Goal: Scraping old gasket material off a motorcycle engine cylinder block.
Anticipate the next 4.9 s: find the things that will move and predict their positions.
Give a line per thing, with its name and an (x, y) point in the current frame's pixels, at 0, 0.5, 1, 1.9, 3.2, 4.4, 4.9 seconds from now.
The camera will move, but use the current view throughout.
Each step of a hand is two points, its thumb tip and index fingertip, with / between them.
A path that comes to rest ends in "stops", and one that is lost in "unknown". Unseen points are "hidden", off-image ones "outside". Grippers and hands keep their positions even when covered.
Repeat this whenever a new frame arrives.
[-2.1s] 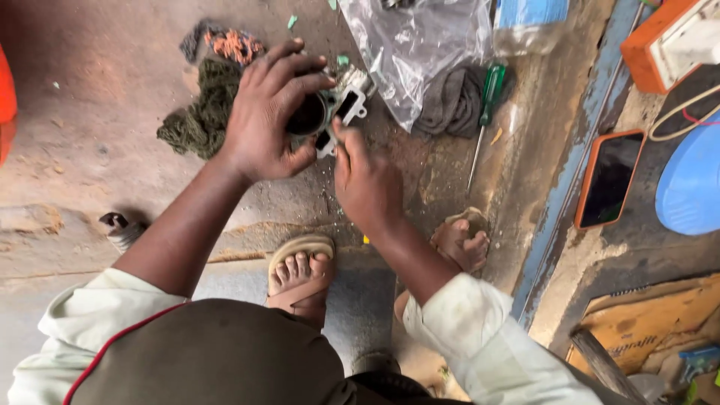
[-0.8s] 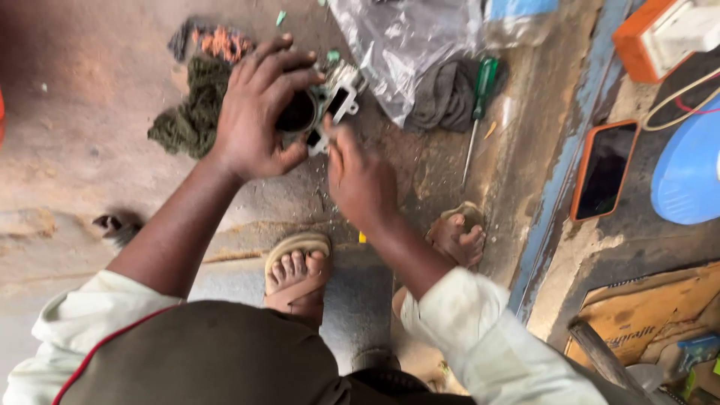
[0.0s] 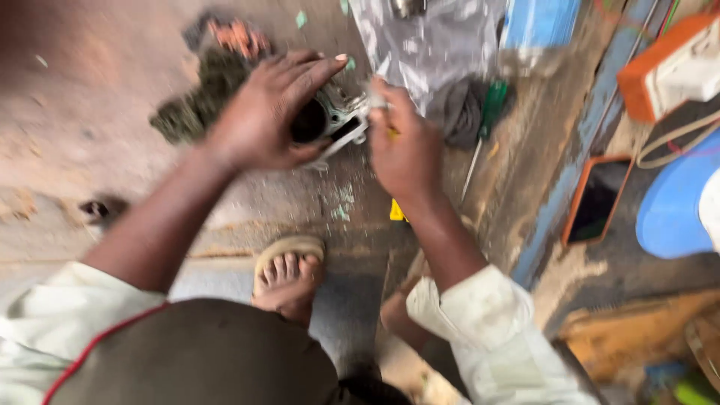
metal engine cylinder block: (316, 116) (306, 103) (301, 101) stops
yellow utility knife: (393, 146) (387, 125) (385, 126) (389, 133) (380, 146) (379, 140) (383, 157)
left hand: (325, 145)/(337, 58) (299, 134)/(320, 45) (293, 129)/(306, 23) (308, 128)/(318, 42) (303, 127)/(317, 46) stops
right hand: (370, 108)/(373, 82) (366, 112)/(357, 75) (337, 108)/(332, 91) (339, 110)/(334, 99) (335, 116)/(332, 104) (340, 113)/(338, 101) (337, 128)/(332, 115)

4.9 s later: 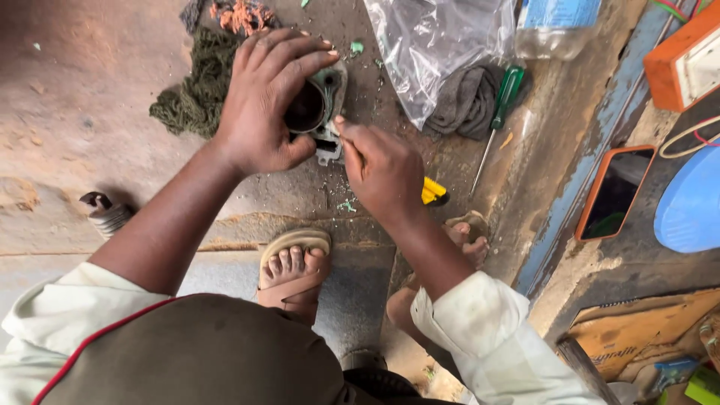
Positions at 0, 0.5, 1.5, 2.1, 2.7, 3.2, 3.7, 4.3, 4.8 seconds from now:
metal engine cylinder block: (308, 106) (307, 111) (304, 109) (309, 113) (307, 109) (313, 110) (336, 113) (334, 123) (333, 125)
yellow utility knife: (389, 164) (389, 155) (390, 140) (393, 139) (389, 155) (398, 164) (386, 179) (381, 169) (384, 170)
left hand: (308, 131)/(329, 52) (306, 131)/(325, 53) (307, 131)/(323, 51) (310, 132)/(325, 57) (308, 134)/(324, 55) (321, 140)/(307, 67) (332, 143)/(316, 60) (342, 133)/(338, 74) (340, 134)/(335, 75)
right hand: (344, 134)/(340, 121) (342, 131)/(339, 121) (343, 116)/(339, 102) (341, 111)/(339, 101) (344, 127)/(345, 116) (373, 148)/(375, 118) (365, 148)/(366, 127) (368, 141)/(363, 123) (375, 148)/(364, 131)

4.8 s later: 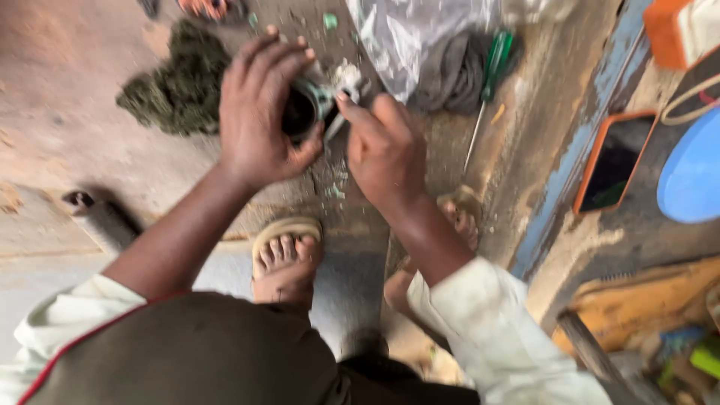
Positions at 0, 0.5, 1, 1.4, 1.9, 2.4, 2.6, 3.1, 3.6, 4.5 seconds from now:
yellow utility knife: (364, 151) (372, 149) (376, 153) (361, 149) (360, 150) (378, 142) (363, 147) (361, 143) (358, 136) (380, 130)
left hand: (317, 116)/(305, 51) (316, 122)/(306, 57) (317, 129)/(308, 64) (315, 116)/(300, 59) (312, 123)/(298, 56) (310, 120)/(300, 54) (307, 112)/(287, 54) (306, 113)/(289, 47) (303, 112)/(285, 48) (301, 116)/(292, 49)
right hand: (354, 128)/(341, 110) (357, 115)/(350, 93) (362, 113)/(349, 97) (345, 118)/(338, 99) (344, 117)/(336, 106) (357, 106)/(352, 110) (350, 110)/(340, 99) (344, 109)/(338, 101) (342, 106)/(334, 96) (348, 109)/(345, 88)

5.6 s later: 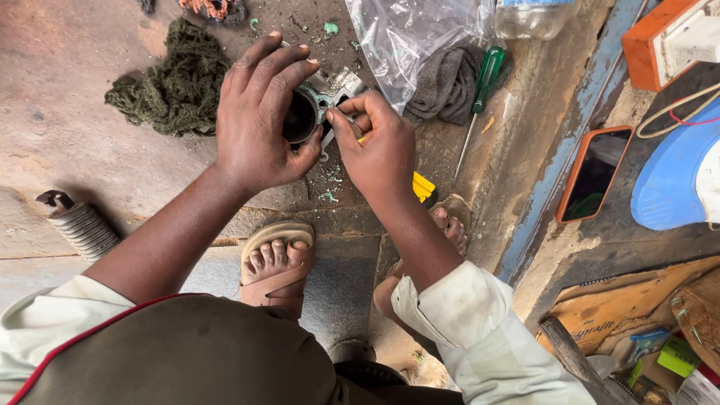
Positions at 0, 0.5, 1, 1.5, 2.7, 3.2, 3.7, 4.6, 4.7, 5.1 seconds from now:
metal engine cylinder block: (309, 107) (309, 109) (316, 100) (321, 103) (320, 109) stops
yellow utility knife: (379, 152) (379, 168) (381, 158) (380, 161) (384, 160) (382, 160) (387, 154) (390, 149) (390, 161) (378, 173)
left hand: (312, 124)/(310, 61) (312, 121)/(308, 63) (320, 122)/(314, 70) (316, 125)/(325, 84) (329, 122)/(328, 90) (326, 128)/(330, 91) (333, 120)/(330, 68) (324, 125)/(331, 54) (325, 129)/(336, 60) (327, 130)/(337, 68)
right hand: (331, 114)/(342, 111) (358, 104)/(360, 103) (342, 132)/(336, 120) (338, 145)/(336, 117) (340, 143)/(341, 119) (339, 144)/(338, 121) (347, 135)/(345, 114) (367, 132)/(369, 109) (359, 130)/(361, 106) (343, 148)/(342, 126)

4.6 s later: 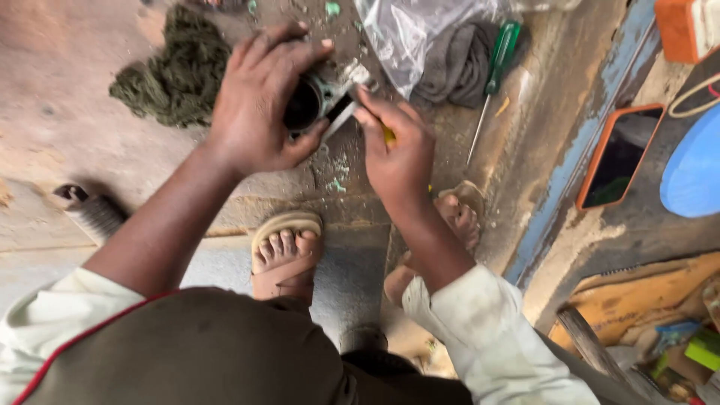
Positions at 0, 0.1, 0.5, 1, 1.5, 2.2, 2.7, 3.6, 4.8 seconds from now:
yellow utility knife: (389, 137) (389, 150) (378, 163) (379, 162) (378, 164) (378, 159) (378, 165) (379, 158) (392, 145)
left hand: (320, 115)/(322, 40) (322, 119)/(327, 46) (324, 120)/(330, 54) (327, 123)/(336, 79) (327, 126)/(336, 78) (329, 124)/(338, 83) (327, 129)/(336, 77) (333, 120)/(331, 86) (332, 114)/(327, 73)
right hand: (365, 121)/(366, 96) (356, 119)/(357, 94) (341, 139)/(339, 116) (340, 139)/(338, 116) (347, 140)/(344, 115) (338, 142)/(337, 118) (350, 140)/(347, 116) (344, 138)/(342, 112) (356, 129)/(349, 111)

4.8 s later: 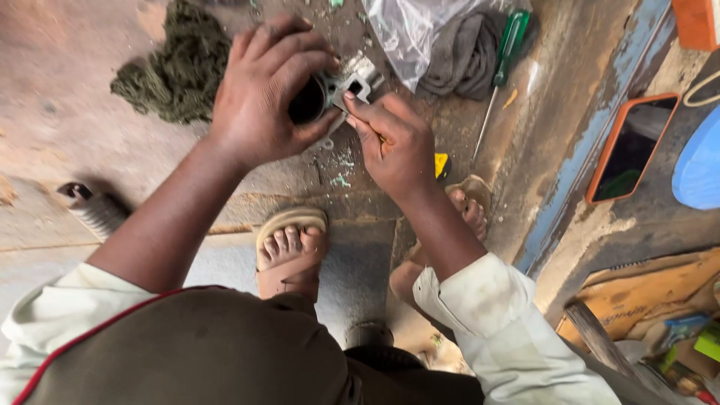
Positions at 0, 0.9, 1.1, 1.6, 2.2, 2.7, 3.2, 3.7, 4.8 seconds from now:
metal engine cylinder block: (319, 92) (318, 97) (320, 96) (321, 93) (323, 93) (321, 96) (308, 95) (288, 91) (297, 74)
yellow utility knife: (391, 137) (377, 154) (377, 156) (381, 151) (380, 154) (394, 142) (420, 117) (404, 94) (380, 102)
left hand: (330, 106)/(324, 63) (323, 117)/(334, 63) (327, 116)/(333, 64) (328, 113)/(327, 77) (327, 115)/(334, 68) (335, 114)/(328, 77) (315, 127)/(281, 4) (278, 133)/(299, 49) (310, 106)/(305, 9)
right hand: (355, 121)/(348, 102) (340, 132)/(336, 112) (338, 133)/(335, 112) (338, 131)/(337, 105) (343, 131)/(340, 107) (357, 121)/(356, 96) (392, 94)/(386, 73) (326, 103)/(334, 95) (326, 114)/(317, 95)

